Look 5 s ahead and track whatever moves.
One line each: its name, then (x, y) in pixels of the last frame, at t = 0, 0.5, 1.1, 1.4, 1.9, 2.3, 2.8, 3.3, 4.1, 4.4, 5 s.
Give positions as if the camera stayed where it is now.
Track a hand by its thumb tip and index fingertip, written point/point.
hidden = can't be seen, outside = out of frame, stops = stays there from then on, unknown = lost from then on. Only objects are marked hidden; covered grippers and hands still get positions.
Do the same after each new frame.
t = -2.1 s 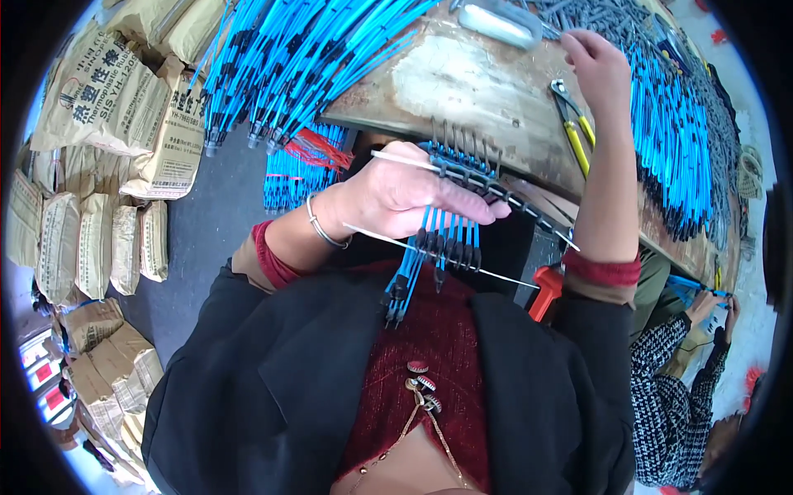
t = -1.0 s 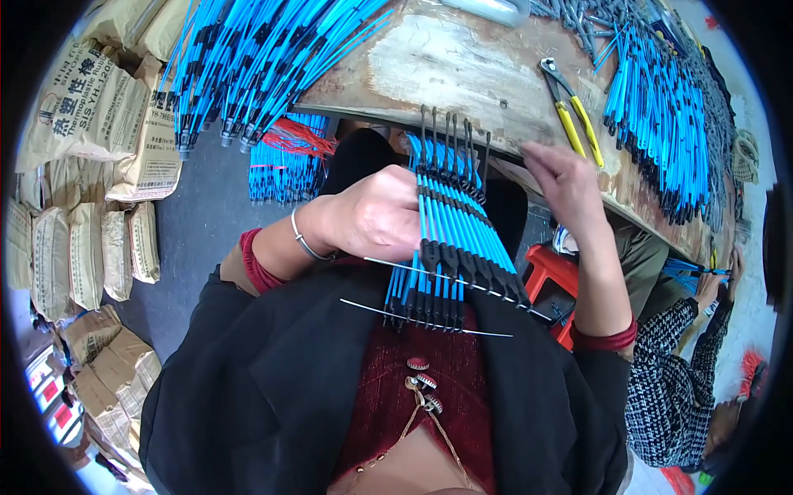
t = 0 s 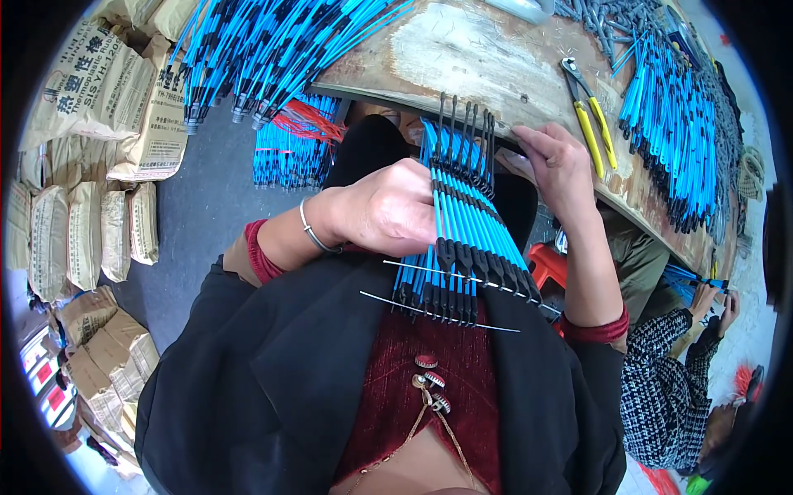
bundle of blue and black umbrella ribs threaded on wires: (461, 220) (457, 202) (454, 189) (445, 181) (441, 171) (436, 169) (435, 166) (437, 166) (443, 173) stops
left hand: (445, 254)/(471, 236) (437, 238)/(467, 211) (440, 226)/(462, 211) (429, 224)/(463, 199) (437, 205)/(456, 204) (434, 199)/(454, 199) (435, 197)/(451, 193) (438, 197)/(457, 196) (438, 200)/(458, 198) (439, 204)/(461, 202) (442, 204)/(466, 202)
right hand: (527, 143)/(521, 130) (521, 130)/(514, 117) (518, 111)/(508, 98) (516, 101)/(506, 90) (502, 86)/(499, 80) (499, 83)/(498, 77) (497, 80)/(479, 60) (511, 88)/(471, 70) (519, 98)/(497, 89) stops

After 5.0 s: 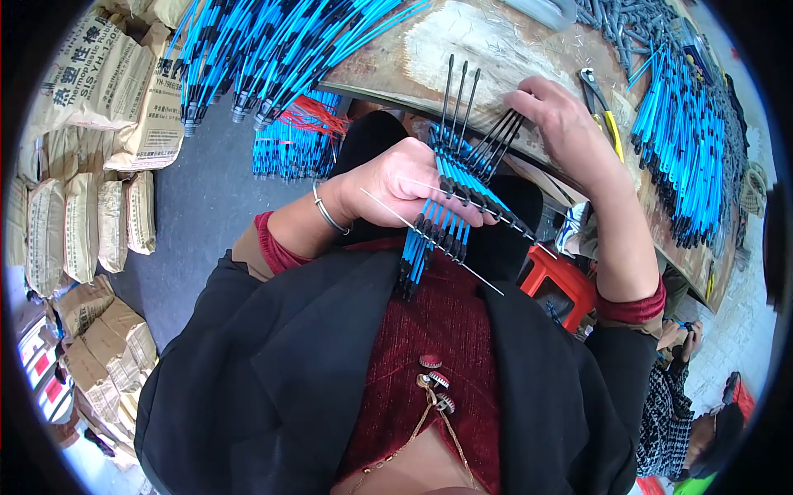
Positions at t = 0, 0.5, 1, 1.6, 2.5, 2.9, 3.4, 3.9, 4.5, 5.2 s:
bundle of blue and black umbrella ribs threaded on wires: (458, 186) (457, 182) (457, 179) (458, 176) (457, 175) (458, 171) (454, 171) (457, 148) (432, 278) (478, 214)
left hand: (456, 222)/(480, 222) (454, 220)/(482, 218) (457, 219)/(481, 213) (460, 216)/(482, 211) (458, 213)/(483, 213) (458, 208)/(483, 208) (452, 209)/(477, 209) (458, 186)/(484, 178) (430, 322)/(446, 317) (492, 233)/(503, 224)
right hand: (538, 113)/(515, 100) (535, 109)/(513, 97) (541, 113)/(516, 98) (528, 106)/(499, 87) (527, 99)/(504, 88) (520, 90)/(496, 82) (513, 89)/(490, 80) (503, 74)/(462, 59) (446, 232)/(427, 220) (466, 239)/(480, 194)

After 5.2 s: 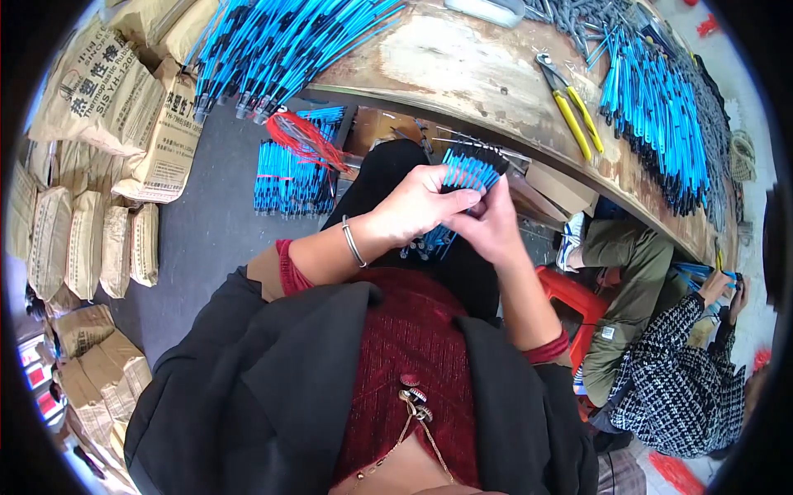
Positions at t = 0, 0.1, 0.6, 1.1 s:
bundle of blue and black umbrella ribs threaded on wires: (461, 188) (461, 194) (446, 197) (446, 178)
left hand: (476, 202)/(487, 196) (470, 206)/(480, 194) (450, 169)/(456, 152) (408, 34)/(411, 16)
right hand: (452, 215)/(461, 171) (439, 200)/(468, 169) (431, 187)/(459, 165) (433, 172)/(451, 160)

